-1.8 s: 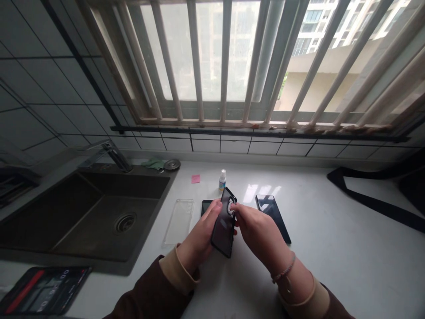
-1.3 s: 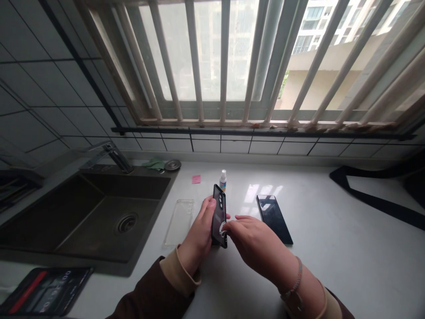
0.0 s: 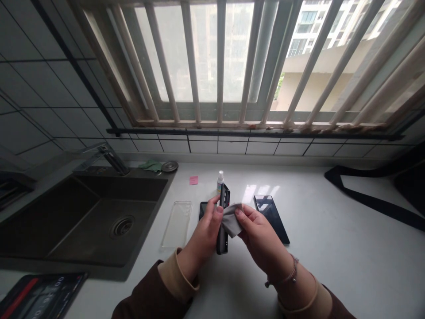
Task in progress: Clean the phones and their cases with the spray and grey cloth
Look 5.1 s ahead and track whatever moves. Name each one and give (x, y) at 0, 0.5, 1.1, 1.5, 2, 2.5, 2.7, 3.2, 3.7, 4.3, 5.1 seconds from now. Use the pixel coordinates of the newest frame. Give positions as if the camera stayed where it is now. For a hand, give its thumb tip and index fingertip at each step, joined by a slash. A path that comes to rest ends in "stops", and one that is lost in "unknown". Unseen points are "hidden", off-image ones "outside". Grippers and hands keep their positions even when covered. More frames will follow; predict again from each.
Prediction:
black-rimmed translucent phone case: (222, 220) (228, 233) (224, 237) (221, 235) (220, 230) (214, 217) (214, 217) (221, 225) (214, 213) (232, 227) (235, 221)
grey cleaning cloth: (232, 220) (244, 203) (247, 199) (231, 207) (232, 212) (234, 234) (239, 221) (227, 211) (238, 221) (237, 222) (238, 217)
left hand: (220, 207)/(224, 198) (231, 213)/(235, 211) (223, 209)/(239, 235) (221, 207)/(237, 233) (218, 206)/(229, 215) (208, 200)/(221, 202) (209, 201)/(219, 198) (221, 208)/(224, 199) (207, 199)/(218, 196) (227, 214)/(229, 210) (242, 263)/(239, 249)
right hand: (235, 210)/(229, 213) (251, 196)/(245, 198) (248, 203)/(242, 201) (241, 212)/(230, 208) (242, 216)/(231, 216) (238, 230)/(235, 236) (245, 210)/(242, 219) (235, 216)/(226, 215) (241, 212)/(241, 222) (239, 211)/(239, 220) (244, 212)/(242, 215)

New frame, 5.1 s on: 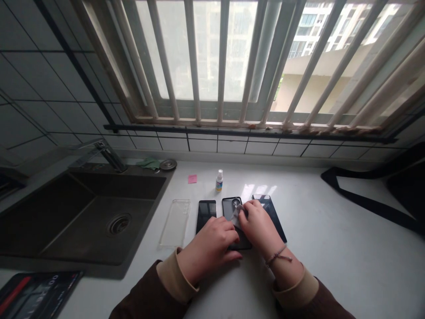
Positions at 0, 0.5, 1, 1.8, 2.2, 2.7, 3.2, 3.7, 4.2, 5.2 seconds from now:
grey cleaning cloth: (237, 216) (253, 213) (255, 213) (256, 209) (255, 199) (233, 211) (254, 194) (228, 204) (217, 225) (207, 223)
grey phone with barcode sticker: (272, 214) (272, 214) (266, 213) (260, 219) (252, 208) hidden (225, 229) (228, 233) (220, 220) (211, 208)
left hand: (241, 261)/(237, 248) (238, 253)/(232, 250) (237, 251)/(232, 249) (237, 252)/(232, 249) (241, 236)/(240, 227) (240, 227)/(246, 219) (219, 206)/(247, 231) (220, 210)/(247, 234) (211, 202)/(233, 208) (199, 200)/(224, 205)
right hand: (243, 210)/(241, 213) (261, 207)/(261, 210) (262, 206)/(261, 207) (264, 203)/(261, 203) (261, 191)/(260, 193) (240, 204)/(238, 203) (259, 192)/(258, 191) (240, 217)/(225, 202) (228, 231)/(209, 227) (204, 264)/(199, 226)

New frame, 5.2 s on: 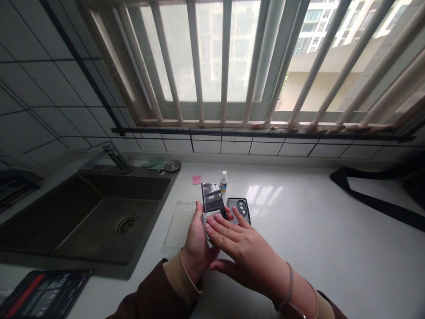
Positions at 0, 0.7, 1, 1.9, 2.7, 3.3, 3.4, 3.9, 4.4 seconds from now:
grey cleaning cloth: (211, 225) (234, 196) (240, 194) (213, 224) (232, 203) (232, 198) (233, 196) (222, 207) (215, 213)
grey phone with barcode sticker: (214, 213) (232, 226) (233, 226) (212, 212) (223, 218) (225, 220) (227, 221) (217, 214) (204, 207)
left hand: (203, 202)/(228, 207) (225, 211)/(236, 199) (225, 211)/(236, 199) (202, 199)/(222, 196) (216, 202)/(231, 199) (217, 202)/(232, 200) (218, 202)/(233, 200) (207, 200)/(224, 200) (195, 198)/(214, 195)
right hand: (209, 267)/(203, 228) (227, 226)/(229, 196) (235, 219)/(235, 192) (212, 259)/(208, 233) (231, 224)/(226, 201) (229, 225)/(227, 201) (229, 224)/(229, 199) (224, 233)/(218, 212) (220, 243)/(212, 222)

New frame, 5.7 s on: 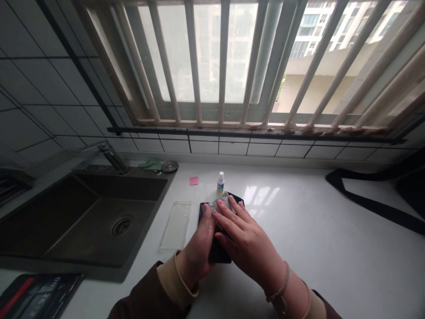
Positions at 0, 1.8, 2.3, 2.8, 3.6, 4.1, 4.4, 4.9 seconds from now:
grey cleaning cloth: (220, 205) (205, 238) (207, 256) (240, 203) (247, 196) (226, 212) (220, 225) (253, 202)
grey phone with barcode sticker: (221, 235) hidden (205, 213) (203, 220) (220, 231) (220, 235) (217, 232) (215, 232)
right hand: (221, 233)/(213, 213) (216, 256)/(205, 253) (218, 262)/(209, 266) (249, 200)/(243, 200) (252, 207)/(246, 195) (232, 228)/(219, 213) (227, 239)/(213, 230) (259, 195)/(256, 195)

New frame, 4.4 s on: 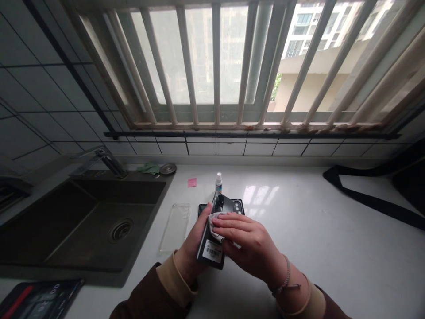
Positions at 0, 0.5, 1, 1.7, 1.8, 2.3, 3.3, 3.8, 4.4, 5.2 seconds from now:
grey cleaning cloth: (216, 226) (250, 202) (234, 204) (241, 202) (237, 201) (227, 209) (226, 209) (222, 217) (222, 215) (221, 211)
grey phone with barcode sticker: (214, 233) (212, 233) (213, 238) (216, 239) (215, 239) (214, 238) (215, 239) (215, 243) (218, 245) (212, 238)
left hand: (214, 204)/(231, 213) (210, 204)/(237, 217) (213, 206)/(239, 222) (213, 208)/(243, 226) (214, 208)/(241, 227) (214, 207)/(237, 223) (216, 208)/(236, 227) (216, 208)/(236, 228) (215, 207)/(239, 234) (212, 205)/(235, 216)
right hand: (224, 240)/(209, 231) (255, 195)/(252, 195) (240, 212)/(230, 200) (247, 204)/(241, 199) (242, 209)/(234, 200) (242, 218)/(224, 207) (239, 219)/(220, 207) (233, 227)/(215, 218) stops

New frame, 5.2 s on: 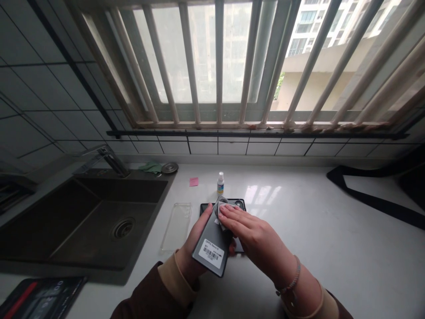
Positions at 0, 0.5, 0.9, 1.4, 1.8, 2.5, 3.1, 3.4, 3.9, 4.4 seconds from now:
grey cleaning cloth: (224, 211) (236, 208) (245, 201) (226, 210) (219, 230) (250, 203) (252, 200) (251, 200) (237, 205) (227, 214)
grey phone with barcode sticker: (214, 237) (218, 241) (220, 243) (218, 245) (215, 237) (216, 236) (222, 240) (222, 238) (222, 241) (219, 237)
left hand: (214, 205)/(237, 216) (217, 208)/(243, 227) (218, 207)/(249, 231) (219, 208)/(242, 231) (215, 205)/(238, 219) (211, 203)/(244, 217) (218, 207)/(248, 219) (216, 206)/(247, 217) (216, 208)/(246, 226) (215, 207)/(239, 217)
right hand: (236, 226)/(218, 217) (248, 217)/(232, 201) (252, 204)/(244, 193) (238, 225)/(219, 211) (236, 239)/(217, 234) (256, 196)/(249, 194) (256, 198)/(250, 194) (254, 200)/(248, 194) (245, 212)/(232, 201) (238, 223)/(223, 222)

